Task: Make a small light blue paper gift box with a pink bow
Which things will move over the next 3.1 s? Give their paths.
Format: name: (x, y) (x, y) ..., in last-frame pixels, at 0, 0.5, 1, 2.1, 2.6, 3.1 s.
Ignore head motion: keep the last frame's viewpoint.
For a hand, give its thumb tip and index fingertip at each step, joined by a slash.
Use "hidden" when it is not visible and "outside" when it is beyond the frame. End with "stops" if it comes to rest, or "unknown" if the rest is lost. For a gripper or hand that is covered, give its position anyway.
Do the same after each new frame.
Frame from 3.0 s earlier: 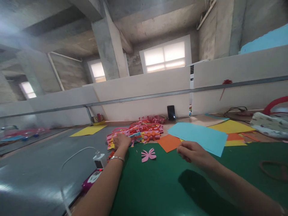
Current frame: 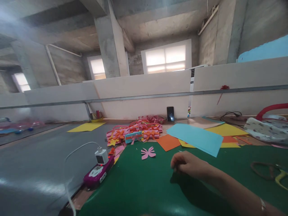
pink paper bow cutout: (148, 153) (140, 149) (131, 146) stops
stacked light blue and yellow paper sheets: (196, 137) (196, 137) (196, 137) (196, 137) (191, 134) (189, 129)
right hand: (182, 171)/(173, 171) (176, 177)/(171, 177) (177, 175)/(172, 176) (172, 171)/(172, 167) (191, 152)/(192, 148) (196, 145)/(196, 141)

